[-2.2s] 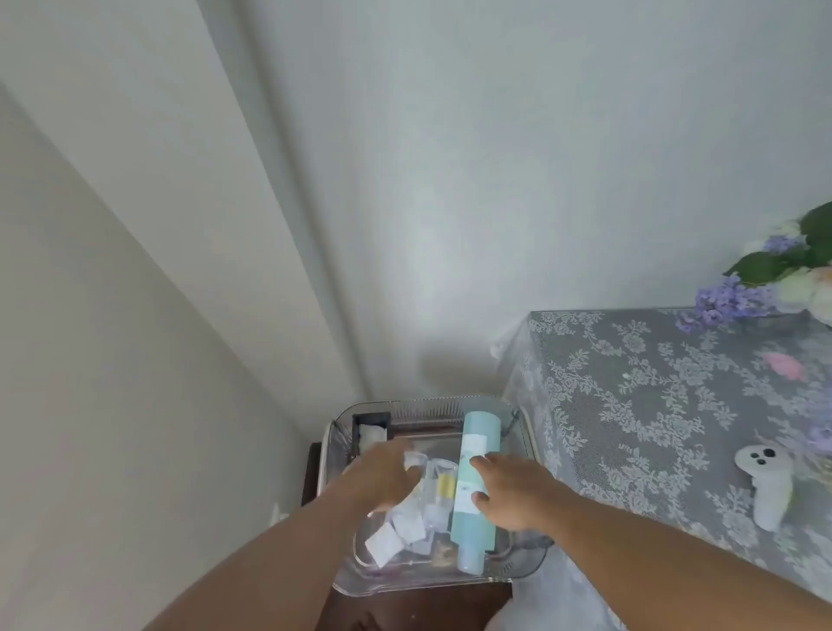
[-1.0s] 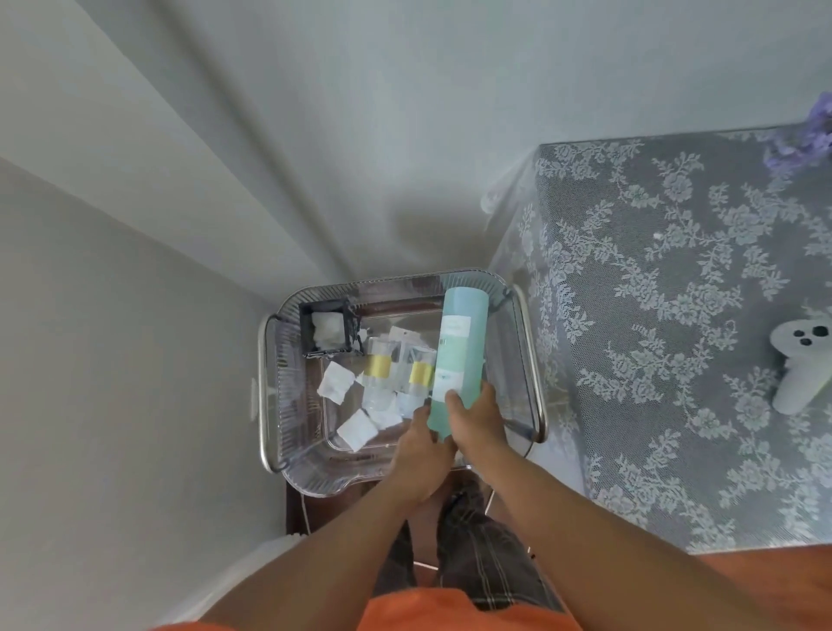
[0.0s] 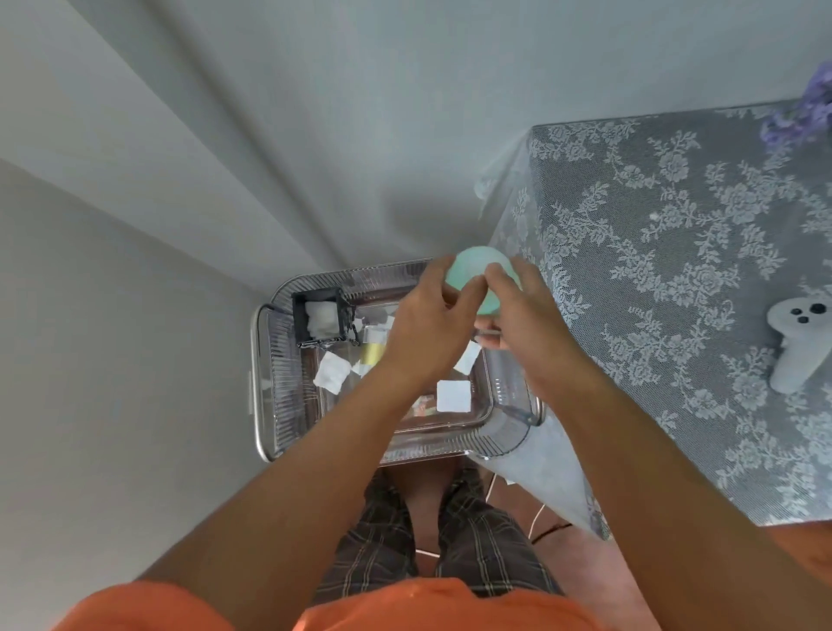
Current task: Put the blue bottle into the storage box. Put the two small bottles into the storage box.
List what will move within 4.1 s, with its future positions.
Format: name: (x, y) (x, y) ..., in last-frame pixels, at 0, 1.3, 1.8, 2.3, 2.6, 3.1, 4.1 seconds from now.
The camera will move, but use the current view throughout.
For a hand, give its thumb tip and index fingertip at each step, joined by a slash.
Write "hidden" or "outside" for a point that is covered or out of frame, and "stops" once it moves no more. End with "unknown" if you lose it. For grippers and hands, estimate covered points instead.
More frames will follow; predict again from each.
small clear bottle with gold band: hidden (426, 338) (422, 309) stops
small clear bottle with gold band: (373, 350) (373, 350) (373, 350) (373, 350) (370, 362) (373, 352) (388, 308)
left hand: (478, 271)/(459, 255) (417, 366)/(407, 345) (416, 318)/(412, 301) (379, 377)/(378, 359) (376, 393)/(358, 368) (368, 377)/(366, 355) (395, 347)/(372, 314)
right hand: (491, 266)/(489, 258) (431, 369)/(421, 365) (430, 329)/(422, 316) (433, 373)/(419, 374) (398, 388)/(386, 388) (399, 379)/(389, 367) (461, 375)/(454, 355)

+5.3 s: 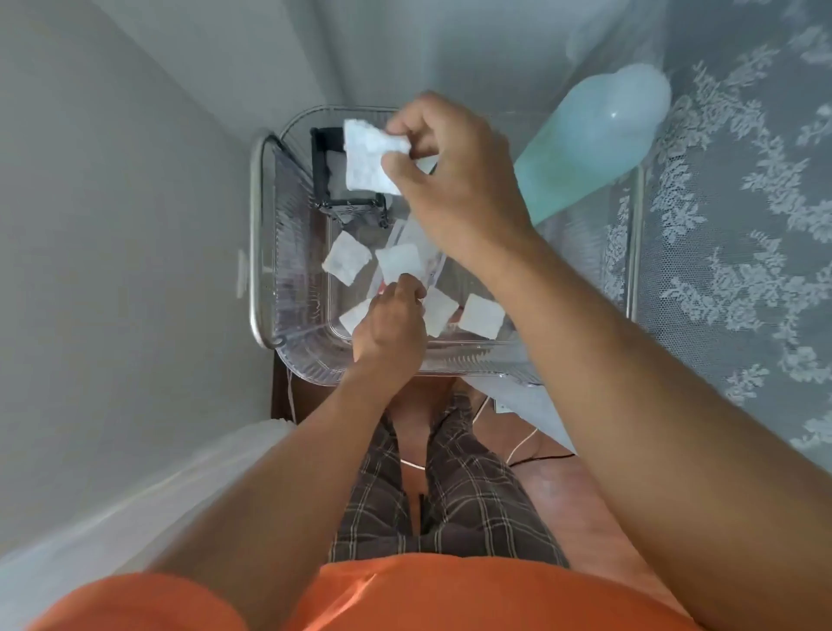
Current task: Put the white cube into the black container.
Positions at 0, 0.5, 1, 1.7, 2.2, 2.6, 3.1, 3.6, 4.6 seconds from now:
white square cotton pad: (374, 156) (351, 154) hidden hidden hidden hidden hidden hidden hidden
white square cotton pad: (438, 310) (382, 314) (337, 184) (353, 167) (346, 171) (346, 171) hidden hidden hidden
white square cotton pad: (482, 316) (482, 316) (482, 316) (472, 314) (466, 316) (450, 255) (338, 170) (344, 163) hidden
white square cotton pad: (400, 263) (400, 263) (400, 263) (400, 263) (400, 263) (400, 263) (404, 271) (389, 288) (365, 182)
left hand: (409, 303)/(417, 292) (356, 320)/(355, 302) (294, 175)/(300, 154) (326, 135)/(336, 118) (362, 201)/(338, 202) (387, 259)/(390, 249) (374, 278)/(372, 241) (362, 294)/(359, 271) (318, 179)/(330, 149)
right hand: (401, 153)/(394, 143) (358, 154)/(348, 143) (424, 188)/(433, 165) (487, 303)/(483, 296) (492, 318)/(495, 293) (450, 265)/(463, 252) (332, 191)/(331, 157) (331, 130)/(325, 117) (445, 246)/(428, 247)

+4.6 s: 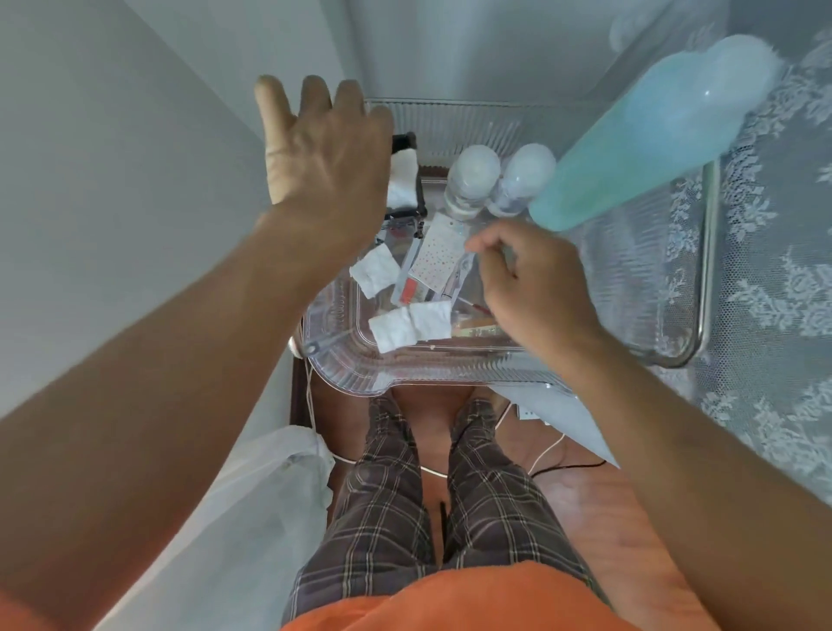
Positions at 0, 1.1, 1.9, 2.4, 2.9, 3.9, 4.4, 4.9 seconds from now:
white square cotton pad: (403, 178) (386, 164) hidden hidden hidden hidden hidden hidden
white square cotton pad: (374, 271) hidden (364, 160) hidden hidden hidden hidden hidden
white square cotton pad: (393, 329) hidden hidden (384, 203) (400, 179) (368, 176) hidden hidden
white square cotton pad: (430, 320) (430, 320) (430, 320) (430, 320) (418, 320) (419, 206) (391, 166) (380, 166)
left hand: (354, 176)/(368, 144) (387, 317)/(399, 300) (388, 330)/(397, 295) (337, 168)/(362, 153) (369, 150)/(378, 150) (396, 341)/(395, 305) (405, 373)/(402, 329) (431, 370)/(426, 337)
right hand: (491, 246)/(471, 248) (467, 274)/(450, 266) (383, 166)/(375, 176) (471, 246)/(459, 241) (451, 316)/(441, 293) (425, 203)/(425, 188) (382, 183)/(381, 142) (397, 179)/(393, 167)

